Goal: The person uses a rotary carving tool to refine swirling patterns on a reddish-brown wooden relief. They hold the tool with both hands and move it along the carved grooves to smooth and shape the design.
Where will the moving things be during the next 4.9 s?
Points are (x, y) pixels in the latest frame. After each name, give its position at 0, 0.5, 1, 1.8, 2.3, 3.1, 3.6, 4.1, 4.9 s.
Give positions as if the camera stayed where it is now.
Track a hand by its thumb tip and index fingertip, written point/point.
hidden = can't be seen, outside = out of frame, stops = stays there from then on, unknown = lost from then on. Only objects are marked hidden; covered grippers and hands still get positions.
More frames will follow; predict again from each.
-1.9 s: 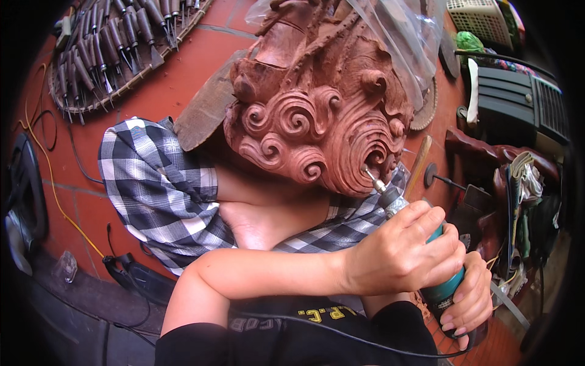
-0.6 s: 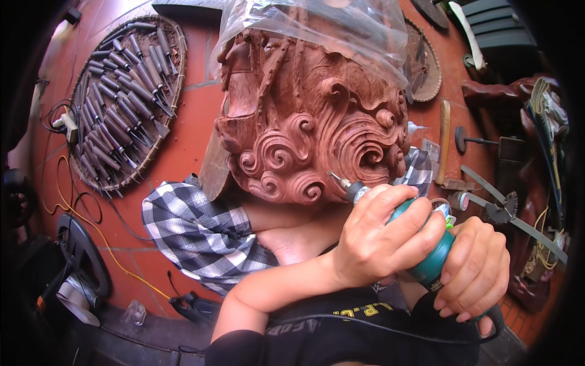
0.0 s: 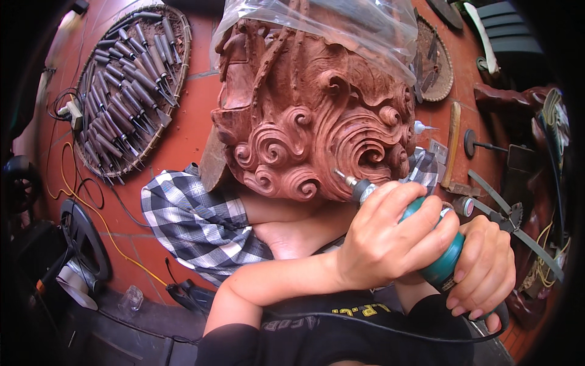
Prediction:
teal rotary carving tool: (429, 245) (421, 239) (424, 247) (443, 222) (429, 221) (440, 208) (433, 210) (435, 208) (440, 208)
left hand: (429, 234)/(447, 214) (427, 230)/(449, 216) (428, 238)/(449, 226) (440, 227)/(460, 215) (424, 220)/(450, 206) (437, 217)/(456, 200) (428, 217)/(451, 199) (430, 217)/(454, 198) (435, 220)/(456, 202)
right hand: (486, 331)/(470, 315) (449, 357)/(444, 325) (465, 363)/(455, 335) (502, 299)/(486, 300) (502, 301)/(479, 301) (499, 283)/(487, 284) (499, 295)/(484, 293) (492, 295)/(486, 290) (482, 290)/(488, 287)

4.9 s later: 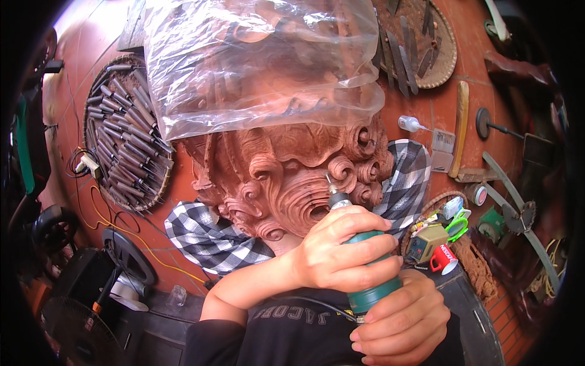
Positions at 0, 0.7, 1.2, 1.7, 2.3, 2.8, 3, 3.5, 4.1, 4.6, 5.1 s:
teal rotary carving tool: (369, 270) (348, 279) (368, 271) (350, 275) (351, 274) (350, 274) (340, 278) (349, 274) (374, 274) (374, 287) (398, 284)
left hand: (381, 267)/(395, 261) (363, 271)/(376, 264) (380, 262)/(393, 259) (366, 268)/(377, 264) (366, 265)/(379, 263) (365, 268)/(377, 263) (356, 271)/(369, 265) (363, 268)/(377, 263) (383, 268)/(397, 265) (383, 274)/(400, 268) (406, 274)/(425, 268)
right hand: (366, 355)/(376, 355) outside/(366, 362) (361, 355)/(371, 355) (348, 362)/(358, 361) (348, 362)/(356, 363) (348, 361)/(356, 362) (344, 365)/(353, 365) (350, 364)/(360, 362) (372, 360)/(377, 358) outside/(404, 357) (418, 365)/(411, 354)

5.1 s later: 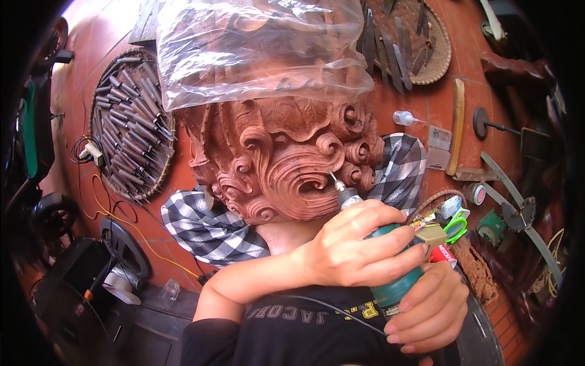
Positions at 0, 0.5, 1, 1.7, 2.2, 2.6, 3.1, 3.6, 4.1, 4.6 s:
teal rotary carving tool: (389, 264) (379, 255) (379, 250) (385, 245) (377, 251) (364, 255) (375, 250) (356, 255) (336, 257) (326, 265)
left hand: (399, 257)/(418, 247) (387, 254)/(403, 244) (386, 249)/(402, 240) (391, 242)/(408, 232) (383, 249)/(400, 241) (374, 253)/(391, 245) (384, 249)/(400, 240) (371, 254)/(385, 250) (354, 256)/(366, 253) (345, 258)/(359, 254)
right hand: (414, 358)/(406, 345) (396, 352)/(388, 341) (396, 350)/(388, 335) (398, 331)/(398, 329) (384, 346)/(383, 336) (373, 355)/(369, 342) (381, 341)/(378, 337) (351, 348)/(347, 346) (322, 349)/(325, 346) outside/(331, 357)

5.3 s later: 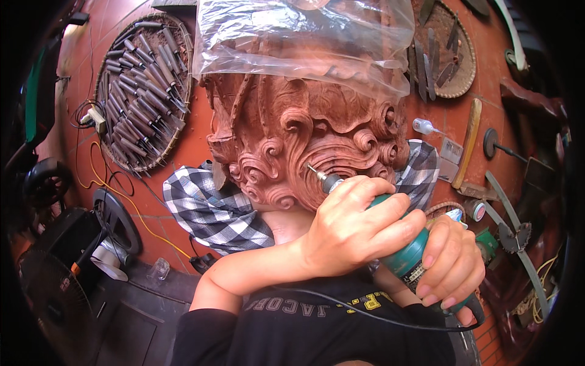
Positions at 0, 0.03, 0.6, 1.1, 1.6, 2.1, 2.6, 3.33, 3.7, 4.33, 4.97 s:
teal rotary carving tool: (399, 238) (399, 237) (417, 238) (392, 240) (404, 239) (400, 238) (391, 242) (420, 240) (404, 236) (410, 236) (423, 235)
left hand: (396, 235)/(414, 213) (396, 235)/(414, 213) (416, 235)/(431, 219) (393, 242)/(411, 223) (404, 239)/(422, 222) (398, 238)/(416, 218) (393, 240)/(409, 223) (415, 238)/(436, 220) (400, 237)/(421, 217) (408, 236)/(428, 218) (420, 236)/(439, 220)
right hand: (469, 324)/(446, 305) (468, 323)/(446, 305) (456, 335)/(451, 310) (445, 342)/(435, 317) (449, 343)/(440, 316) (450, 340)/(439, 313) (448, 338)/(435, 315) (463, 328)/(455, 306) (460, 324)/(448, 303) (465, 322)/(452, 302) (464, 323)/(457, 299)

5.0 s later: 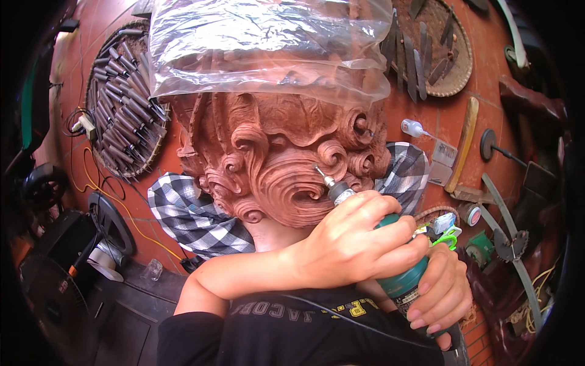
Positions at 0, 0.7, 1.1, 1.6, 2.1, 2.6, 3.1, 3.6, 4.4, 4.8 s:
teal rotary carving tool: (396, 256) (387, 262) (396, 257) (399, 259) (397, 256) (406, 257) (393, 257) (403, 282) (365, 283) (376, 275)
left hand: (394, 255)/(415, 241) (387, 260)/(409, 245) (395, 257)/(417, 242) (398, 255)/(417, 242) (394, 255)/(415, 239) (404, 252)/(422, 239) (393, 254)/(412, 240) (406, 276)/(428, 269) (373, 272)/(390, 270) (382, 266)/(400, 264)
right hand: (435, 351)/(429, 327) (435, 352)/(423, 332) (438, 350)/(429, 327) (435, 350)/(429, 325) (435, 349)/(427, 325) (436, 350)/(432, 324) (432, 353)/(426, 326) outside/(419, 352) (365, 360)/(365, 357) (378, 357)/(376, 352)

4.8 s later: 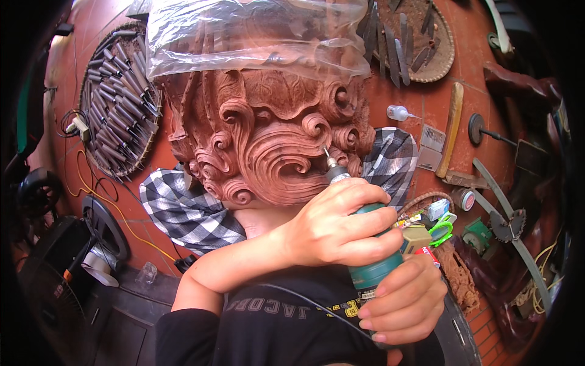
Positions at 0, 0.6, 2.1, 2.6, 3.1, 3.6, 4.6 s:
teal rotary carving tool: (371, 247) (379, 239) (380, 235) (379, 234) (369, 249) (381, 236) (378, 235)
left hand: (377, 240)/(395, 234) (387, 232)/(403, 225) (387, 231)/(404, 222) (388, 230)/(403, 221) (378, 241)/(394, 233) (387, 233)/(405, 222) (387, 232)/(402, 221)
right hand: (382, 337)/(380, 332) (393, 332)/(389, 328) (397, 348)/(388, 328) (399, 355)/(387, 329) (395, 359)/(379, 334) (400, 358)/(388, 330) (390, 360)/(385, 329)

